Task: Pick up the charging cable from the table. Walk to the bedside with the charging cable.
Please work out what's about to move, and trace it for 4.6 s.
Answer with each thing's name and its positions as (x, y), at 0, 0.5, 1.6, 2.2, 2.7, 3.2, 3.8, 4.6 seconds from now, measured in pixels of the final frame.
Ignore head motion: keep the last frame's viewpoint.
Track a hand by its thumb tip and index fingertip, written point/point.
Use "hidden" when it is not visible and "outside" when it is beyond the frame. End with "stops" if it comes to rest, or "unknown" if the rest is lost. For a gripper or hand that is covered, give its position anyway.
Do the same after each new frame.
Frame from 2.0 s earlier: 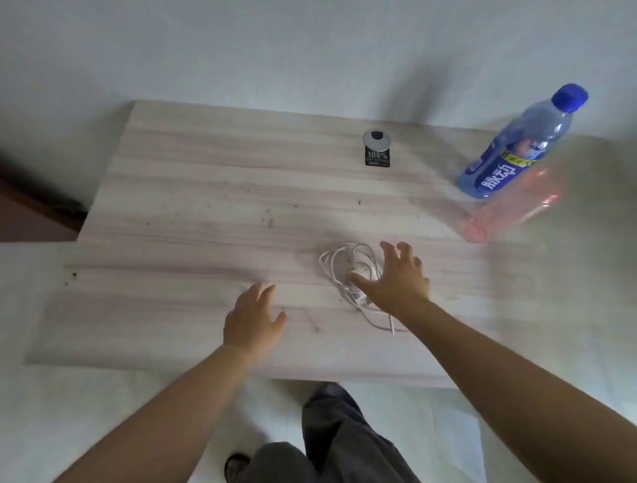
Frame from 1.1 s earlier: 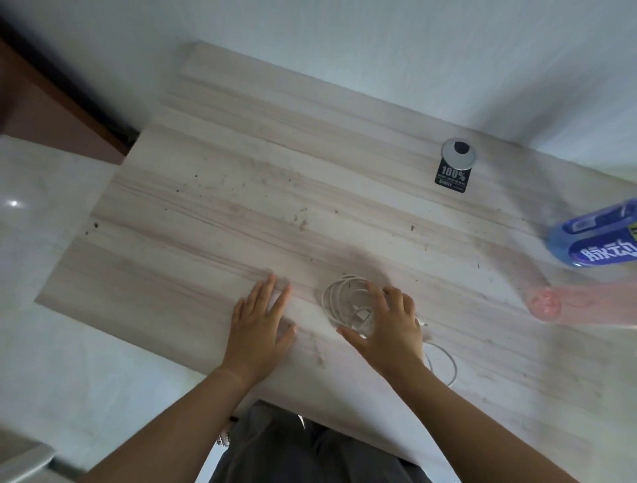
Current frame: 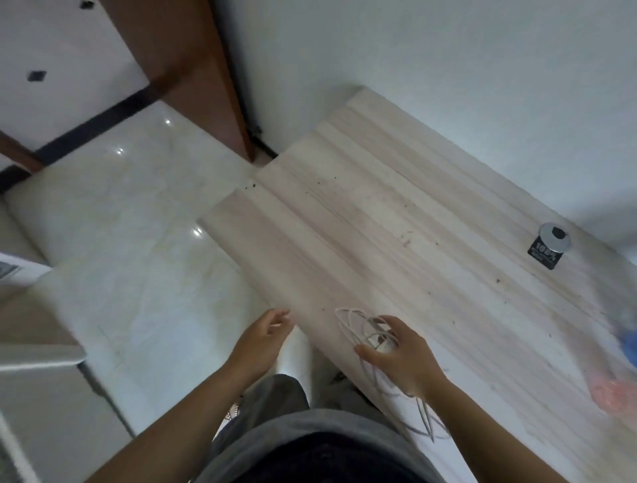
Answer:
white charging cable with plug: (376, 341) (144, 346) outside outside outside outside outside hidden
left hand: (293, 318)/(295, 309) outside outside outside outside outside unknown
right hand: (353, 347)/(367, 316) (56, 368)/(78, 333) outside outside outside outside unknown

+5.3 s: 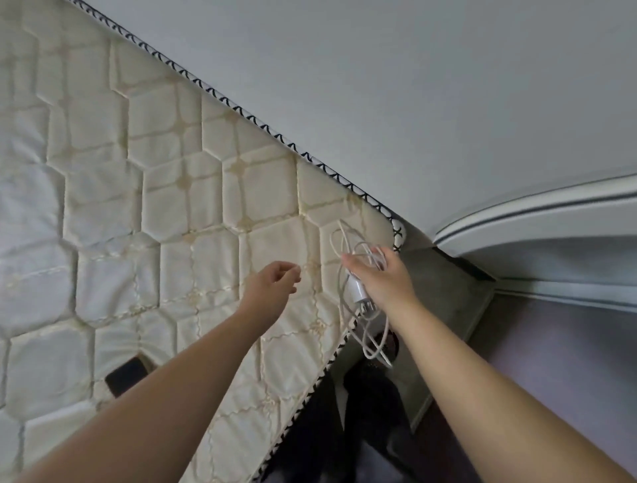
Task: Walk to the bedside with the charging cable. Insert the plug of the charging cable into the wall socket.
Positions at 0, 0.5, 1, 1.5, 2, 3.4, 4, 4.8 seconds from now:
white charging cable with plug: (360, 292) (338, 249) (340, 248) (322, 218) (324, 266) (584, 303) (555, 281) (549, 273)
left hand: (296, 266)/(302, 270) (305, 268)/(306, 267) (317, 249)/(306, 230) (261, 234)/(257, 216) (290, 278)/(271, 262) (538, 228)/(559, 239) (557, 224)/(578, 240) (554, 230)/(577, 252)
right hand: (342, 252)/(365, 244) (351, 249)/(361, 237) (354, 233)/(362, 221) (374, 209)/(373, 206) (347, 249)/(351, 237) outside outside outside

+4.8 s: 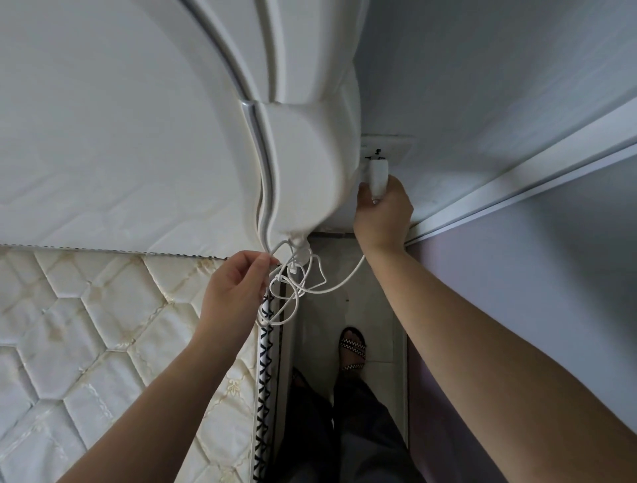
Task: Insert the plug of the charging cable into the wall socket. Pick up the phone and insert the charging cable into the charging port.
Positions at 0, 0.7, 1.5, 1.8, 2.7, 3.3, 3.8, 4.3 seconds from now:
white charging cable with plug: (302, 276) (322, 273) (274, 297) (243, 344) outside outside outside outside
left hand: (264, 254)/(281, 264) (256, 261)/(274, 272) (177, 316)/(206, 317) (179, 361)/(201, 359) outside outside outside unknown
right hand: (368, 182)/(371, 186) (368, 172)/(368, 179) (357, 229)/(378, 218) (228, 329)/(224, 326) outside outside outside outside

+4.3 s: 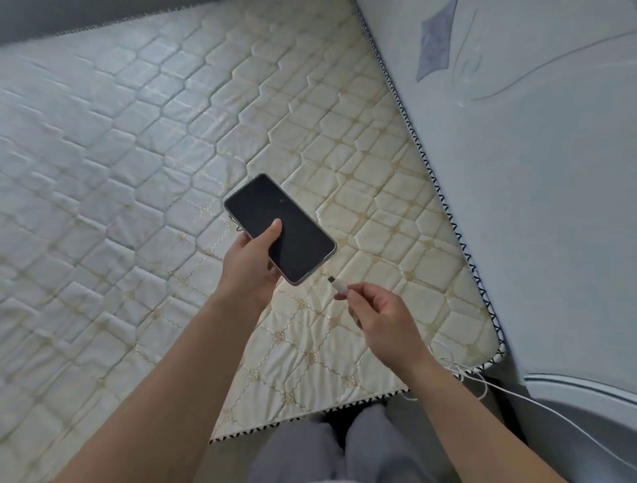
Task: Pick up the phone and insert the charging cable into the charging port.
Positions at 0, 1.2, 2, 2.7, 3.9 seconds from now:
white charging cable with plug: (341, 289) (410, 279) (514, 399) (506, 382) (364, 339)
black smartphone: (280, 228) (315, 249) (362, 290) (358, 319) (360, 279)
left hand: (281, 223)/(277, 220) (320, 242)/(315, 233) (359, 301)/(369, 289) (364, 328)/(375, 317) (334, 298)/(329, 285)
right hand: (349, 291)/(335, 301) (415, 277)/(393, 291) (442, 262)/(448, 271) (426, 290)/(440, 302) (373, 299)/(371, 300)

